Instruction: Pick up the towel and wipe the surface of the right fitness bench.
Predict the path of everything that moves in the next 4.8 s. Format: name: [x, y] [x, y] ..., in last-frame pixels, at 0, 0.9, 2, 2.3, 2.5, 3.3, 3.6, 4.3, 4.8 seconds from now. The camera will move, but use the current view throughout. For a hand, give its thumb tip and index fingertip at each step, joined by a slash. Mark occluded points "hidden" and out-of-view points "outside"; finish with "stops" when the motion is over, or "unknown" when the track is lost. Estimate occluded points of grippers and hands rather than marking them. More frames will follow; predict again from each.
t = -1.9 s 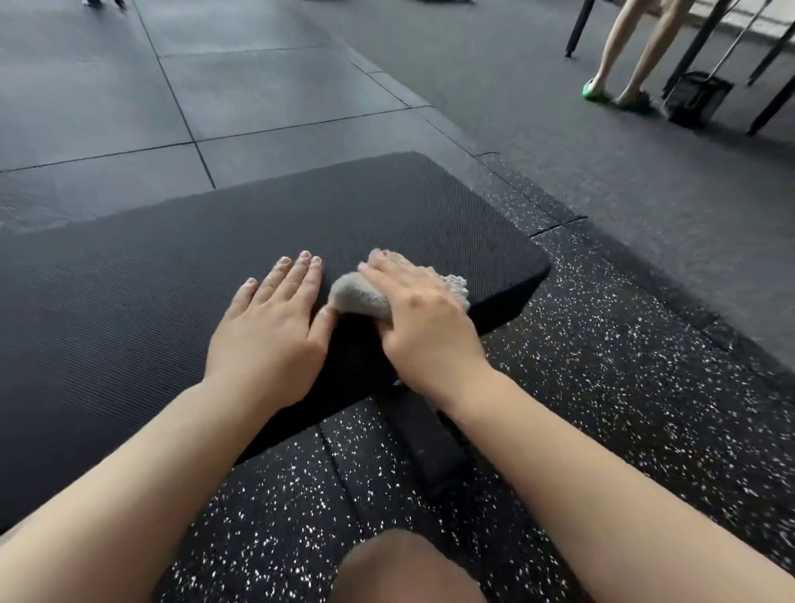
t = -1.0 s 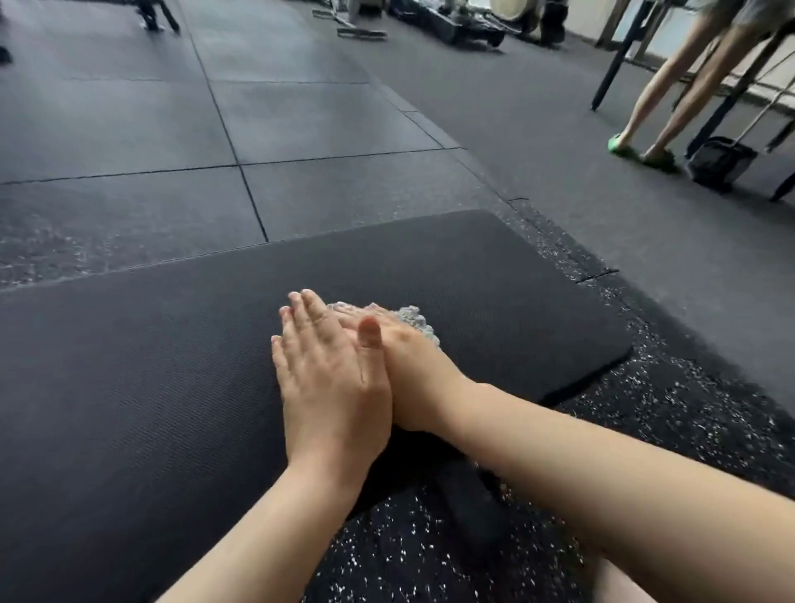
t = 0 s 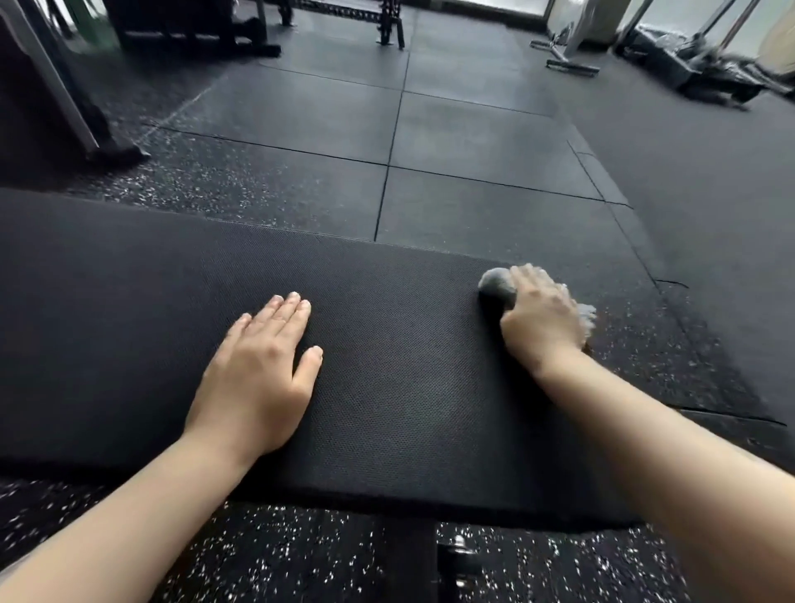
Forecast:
small light gray towel: [532, 298] [403, 370] [564, 374] [560, 369] [535, 434] [552, 322] [545, 326] [530, 385] [519, 342]
left hand: [317, 347]/[306, 294] [309, 339]/[304, 295] [305, 335]/[305, 295] [420, 385]/[407, 327] [435, 390]/[429, 331] [456, 362]/[436, 307] [455, 357]/[435, 306] [434, 362]/[421, 310] [420, 374]/[392, 324]
right hand: [518, 306]/[517, 268] [382, 392]/[367, 332] [535, 376]/[550, 329] [532, 368]/[545, 322] [526, 467]/[495, 384] [539, 327]/[533, 281] [526, 336]/[514, 288] [521, 415]/[490, 347] [503, 362]/[481, 308]

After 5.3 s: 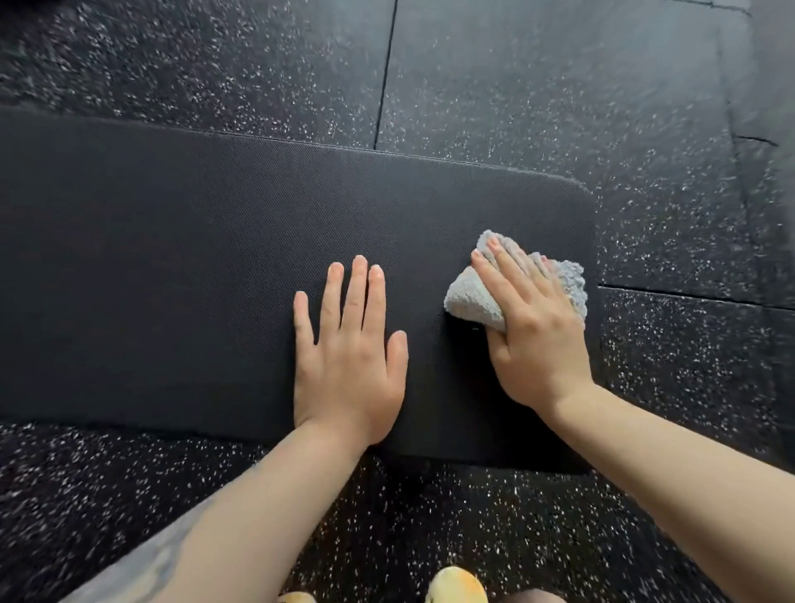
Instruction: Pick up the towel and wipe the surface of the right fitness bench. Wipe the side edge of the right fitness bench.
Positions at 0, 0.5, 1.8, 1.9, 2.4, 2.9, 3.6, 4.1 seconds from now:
small light gray towel: [513, 286] [572, 344] [433, 168] [400, 210] [388, 254] [237, 229] [545, 275] [591, 315]
left hand: [395, 333]/[368, 273] [389, 332]/[366, 272] [417, 326]/[368, 295] [411, 329]/[356, 301] [412, 348]/[357, 337] [402, 348]/[351, 334] [489, 378]/[440, 356] [487, 384]/[441, 358]
right hand: [503, 322]/[482, 255] [595, 375]/[545, 308] [438, 176]/[399, 127] [416, 240]/[358, 207] [409, 268]/[344, 284] [229, 241]/[160, 225] [545, 293]/[521, 321] [596, 333]/[572, 342]

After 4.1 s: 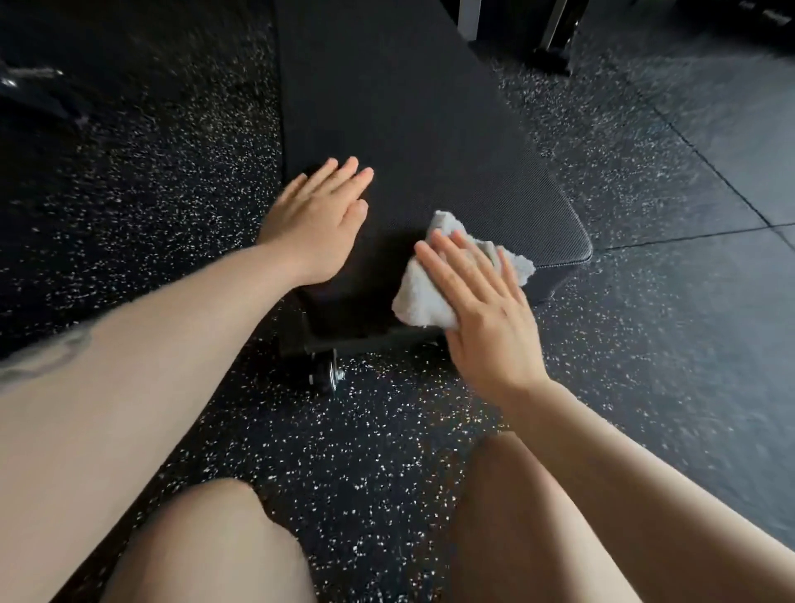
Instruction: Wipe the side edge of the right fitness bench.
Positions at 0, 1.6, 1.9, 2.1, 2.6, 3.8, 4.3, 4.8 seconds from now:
small light gray towel: [457, 275] [446, 298] [363, 319] [401, 303] [469, 255] [507, 157] [503, 139] [521, 167]
left hand: [358, 197]/[368, 164] [380, 236]/[405, 203] [381, 234]/[408, 203] [381, 235]/[406, 204] [391, 220]/[394, 179] [448, 187]/[427, 143] [481, 150]/[467, 114] [480, 147]/[469, 109]
right hand: [446, 308]/[420, 249] [444, 326]/[401, 333] [337, 331]/[294, 327] [410, 312]/[374, 316] [471, 294]/[431, 243] [523, 172]/[490, 133] [510, 160]/[495, 118] [544, 185]/[499, 149]

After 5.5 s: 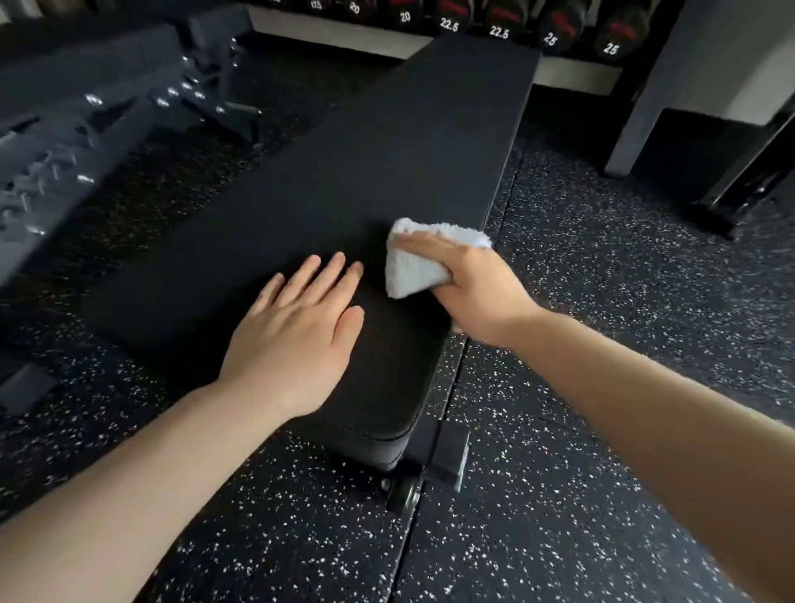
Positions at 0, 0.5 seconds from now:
small light gray towel: [430, 255] [434, 280]
right hand: [452, 286]/[396, 237] [448, 297]/[409, 254]

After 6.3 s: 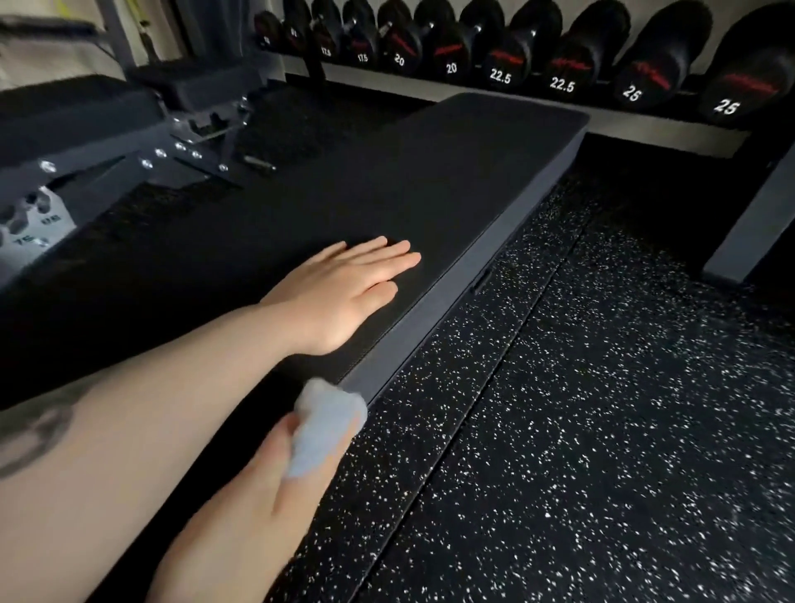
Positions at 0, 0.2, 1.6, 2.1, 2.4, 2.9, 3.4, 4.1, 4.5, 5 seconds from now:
small light gray towel: hidden hidden hidden hidden hidden [490, 241] [507, 222] [534, 198] [526, 203] [516, 204]
left hand: [393, 280]/[423, 251] [396, 279]/[425, 250] [445, 220]/[471, 193] [499, 183]/[515, 167] [499, 176]/[515, 164] [503, 173]/[517, 163] [500, 173]/[513, 165] [495, 176]/[507, 169] [495, 180]/[509, 171] [506, 175]/[524, 165]

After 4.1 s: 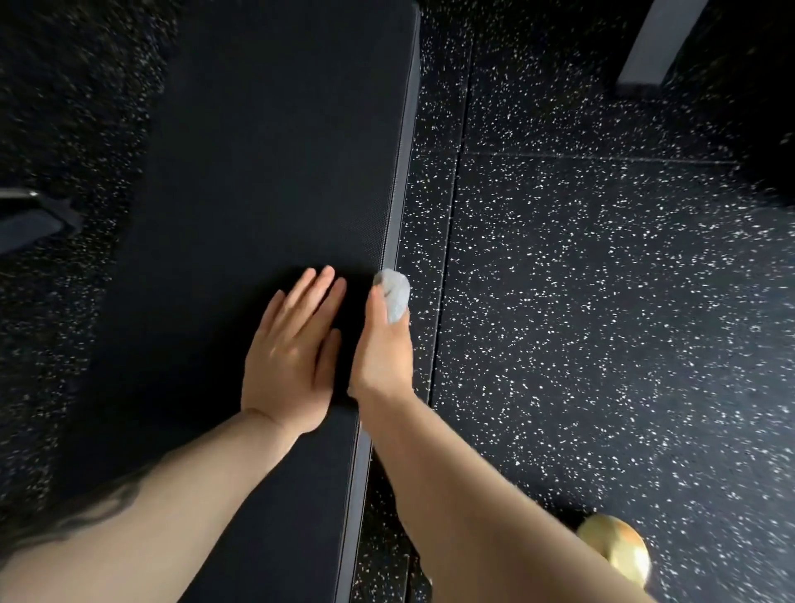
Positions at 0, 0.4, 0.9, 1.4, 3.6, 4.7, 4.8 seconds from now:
small light gray towel: [391, 296] [385, 311] [373, 349] [374, 355] [417, 135] [418, 101] [416, 128]
left hand: [328, 324]/[337, 277] [330, 325]/[341, 278] [340, 313]/[356, 260] [360, 275]/[370, 223] [340, 192]/[346, 157] [374, 66]/[377, 27] [373, 60]/[367, 22]
right hand: [370, 286]/[380, 286] [355, 310]/[380, 291] [354, 357]/[388, 317] [356, 358]/[382, 314] [402, 126]/[401, 135] [401, 61]/[393, 107] [399, 101]/[385, 134]

